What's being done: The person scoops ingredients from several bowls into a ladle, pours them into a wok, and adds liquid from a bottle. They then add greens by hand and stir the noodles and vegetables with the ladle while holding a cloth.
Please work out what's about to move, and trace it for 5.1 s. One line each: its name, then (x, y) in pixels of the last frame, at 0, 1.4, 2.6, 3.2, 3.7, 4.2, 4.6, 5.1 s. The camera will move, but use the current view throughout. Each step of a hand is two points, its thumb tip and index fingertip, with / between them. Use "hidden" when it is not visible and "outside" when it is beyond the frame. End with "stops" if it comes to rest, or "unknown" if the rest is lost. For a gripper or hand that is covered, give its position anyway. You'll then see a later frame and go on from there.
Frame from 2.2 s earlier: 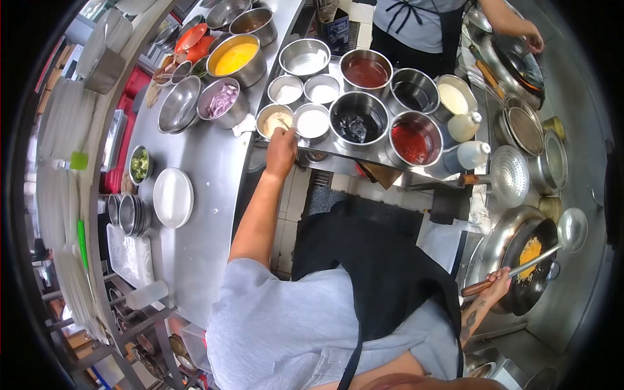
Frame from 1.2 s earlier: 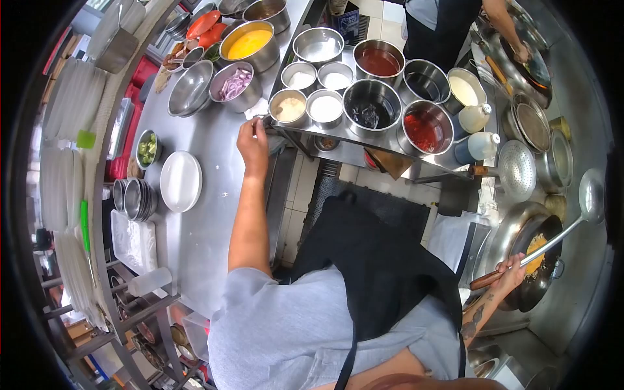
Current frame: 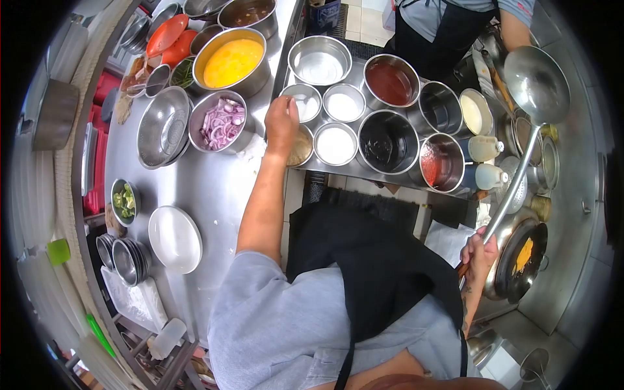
long steel ladle with wooden handle: (517, 180) (453, 129) (398, 147) (410, 138) (408, 134) (407, 136) (405, 139) (402, 141)
small metal seasoning spoon: (298, 101) (277, 115) hidden (294, 139) (292, 140) (297, 146) (295, 154) (283, 157)
left hand: (293, 101)/(292, 100) (258, 122)/(260, 122) (257, 137)/(257, 137) (288, 144)/(287, 146) (288, 144)/(286, 146) (292, 150)/(291, 152) (293, 158)/(291, 157) (269, 160)/(269, 160)
right hand: (476, 235)/(479, 230) (454, 212)/(453, 203) (430, 204)/(417, 194) (439, 211)/(429, 197) (440, 217)/(429, 201) (439, 220)/(429, 205) stops

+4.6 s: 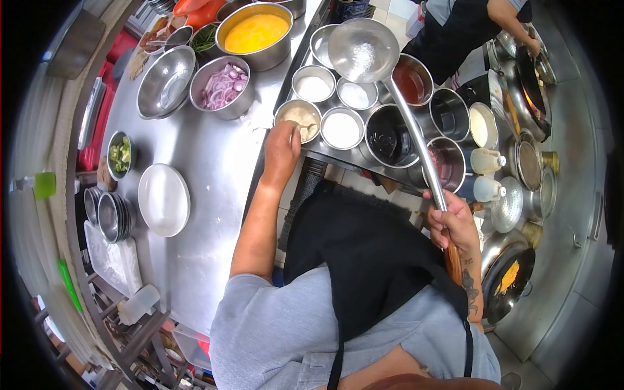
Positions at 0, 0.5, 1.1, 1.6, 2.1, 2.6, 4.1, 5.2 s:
long steel ladle with wooden handle: (412, 127) (410, 128) (414, 138) (413, 143) (411, 149) (411, 149) (409, 150) (409, 156)
small metal seasoning spoon: (301, 127) (288, 130) (277, 133) (273, 136) (276, 127) (296, 116) (272, 136) (262, 129)
left hand: (298, 130)/(297, 129) (273, 131)/(273, 130) (253, 139)/(254, 139) (250, 142)/(251, 141) (258, 132)/(260, 132) (292, 122)/(291, 121) (249, 141)/(250, 142) (244, 133)/(247, 133)
right hand: (435, 213)/(427, 196) (435, 214)/(426, 197) (439, 219)/(429, 203) (440, 227)/(429, 209) (437, 231)/(428, 214) stops

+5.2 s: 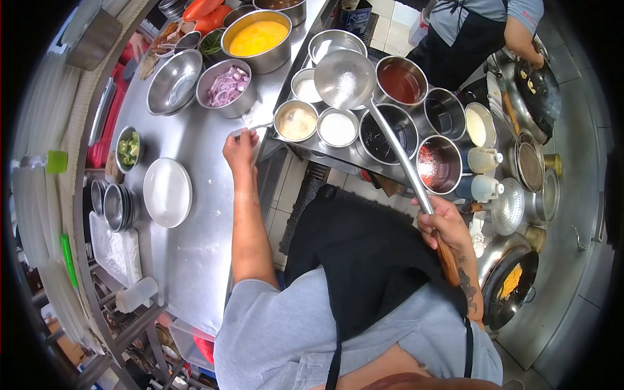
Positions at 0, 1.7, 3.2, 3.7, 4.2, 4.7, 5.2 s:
long steel ladle with wooden handle: (396, 146) (398, 148) (430, 157) (432, 160) (425, 176) (428, 186) (417, 189)
small metal seasoning spoon: (261, 126) (291, 126) (339, 128) (319, 127) (326, 125) (335, 123) (321, 122)
left hand: (244, 129)/(247, 129) (278, 123)/(277, 124) (335, 128)/(334, 127) (302, 124)/(303, 127) (315, 103)/(312, 104) (328, 120)/(326, 120) (306, 121)/(299, 120)
right hand: (424, 218)/(414, 203) (424, 215)/(414, 202) (444, 223)/(436, 208) (448, 225)/(439, 211) (444, 239)/(435, 228) (435, 246)/(432, 234) (424, 250)/(421, 243)

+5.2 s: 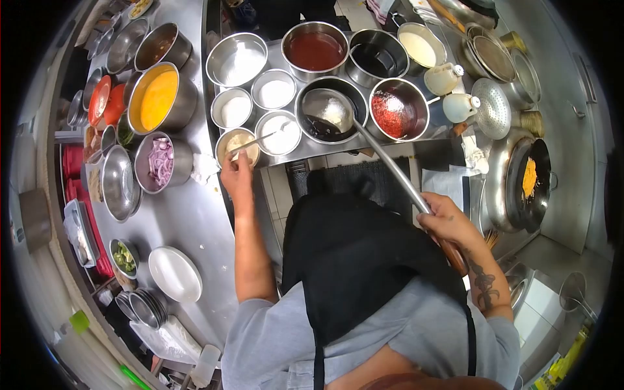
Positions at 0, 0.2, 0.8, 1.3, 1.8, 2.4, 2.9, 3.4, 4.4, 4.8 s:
long steel ladle with wooden handle: (384, 159) (386, 158) (399, 165) (400, 169) (399, 166) (419, 181) (536, 217) (548, 221) (538, 229) (543, 229)
plastic bottle of dark sauce: (453, 108) (453, 108) (453, 108) (453, 108) (453, 108) (453, 108) (453, 108) (461, 110) (491, 113) (540, 141)
left hand: (242, 151)/(238, 151) (236, 160)/(232, 157) (237, 189)/(226, 187) (249, 198)/(235, 195) (294, 203)/(276, 196) (309, 207)/(296, 198) (453, 163)/(443, 131) (474, 132)/(459, 103) (500, 129)/(495, 99) (544, 161)/(548, 131)
right hand: (420, 219)/(415, 212) (420, 217)/(414, 209) (431, 217)/(420, 208) (435, 217)/(422, 210) (429, 222)/(419, 211) (446, 217)/(431, 214) (527, 263)/(524, 252) (527, 245)/(536, 241) (528, 253)/(534, 245) (530, 250)/(535, 243)

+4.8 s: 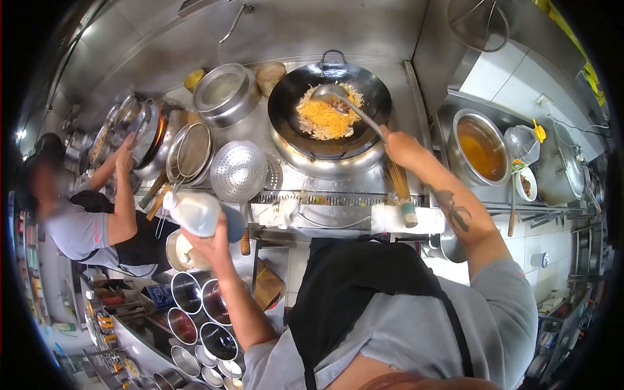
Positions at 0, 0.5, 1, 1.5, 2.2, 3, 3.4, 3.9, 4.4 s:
long steel ladle with wooden handle: (367, 119) (385, 138) (406, 133) (407, 123) (375, 122) (336, 116) (342, 119) (349, 134) (345, 125)
plastic bottle of dark sauce: (205, 215) (264, 114) (278, 119) (282, 126) (279, 125) (207, 186) (198, 247) (222, 259) (224, 258)
left hand: (220, 215)/(187, 211) (276, 135)/(252, 109) (286, 128)/(282, 102) (292, 136)/(283, 111) (289, 128)/(282, 109) (221, 186)/(198, 181) (207, 240)/(183, 242) (235, 256)/(214, 263) (264, 268)/(245, 271)
right hand: (394, 148)/(386, 133) (400, 166)/(392, 153) (402, 159)/(401, 158) (404, 149)/(405, 147) (396, 138)/(389, 138) (373, 140)/(374, 128) (380, 145)/(381, 127) (389, 159)/(389, 144) (387, 150)/(387, 138)

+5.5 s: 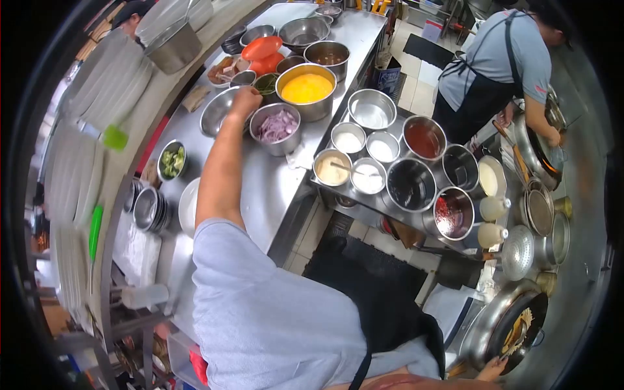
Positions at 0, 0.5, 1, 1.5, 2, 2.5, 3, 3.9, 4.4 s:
long steel ladle with wooden handle: hidden (496, 348) (496, 348) (496, 348) (496, 348) (508, 383) (520, 383) (537, 369) (537, 368)
bunch of green scallion pieces: (266, 85) (266, 85) (272, 82) (261, 77) (279, 90) (431, 261) (559, 338) (529, 335) (529, 335)
left hand: (261, 97)/(258, 95) (272, 85)/(276, 80) (269, 81)/(272, 81) (255, 68)/(256, 68) (270, 86)/(271, 84) (435, 258)/(436, 253) (559, 339)/(563, 337) (515, 302)/(522, 296) (497, 299)/(501, 288)
right hand: (497, 358)/(507, 357) (476, 333)/(488, 326) (470, 320)/(478, 313) (472, 317)/(480, 309) (468, 326)/(476, 321) (485, 385)/(493, 384) (491, 377)/(492, 376) (500, 377)/(504, 377) (501, 381)/(501, 382)

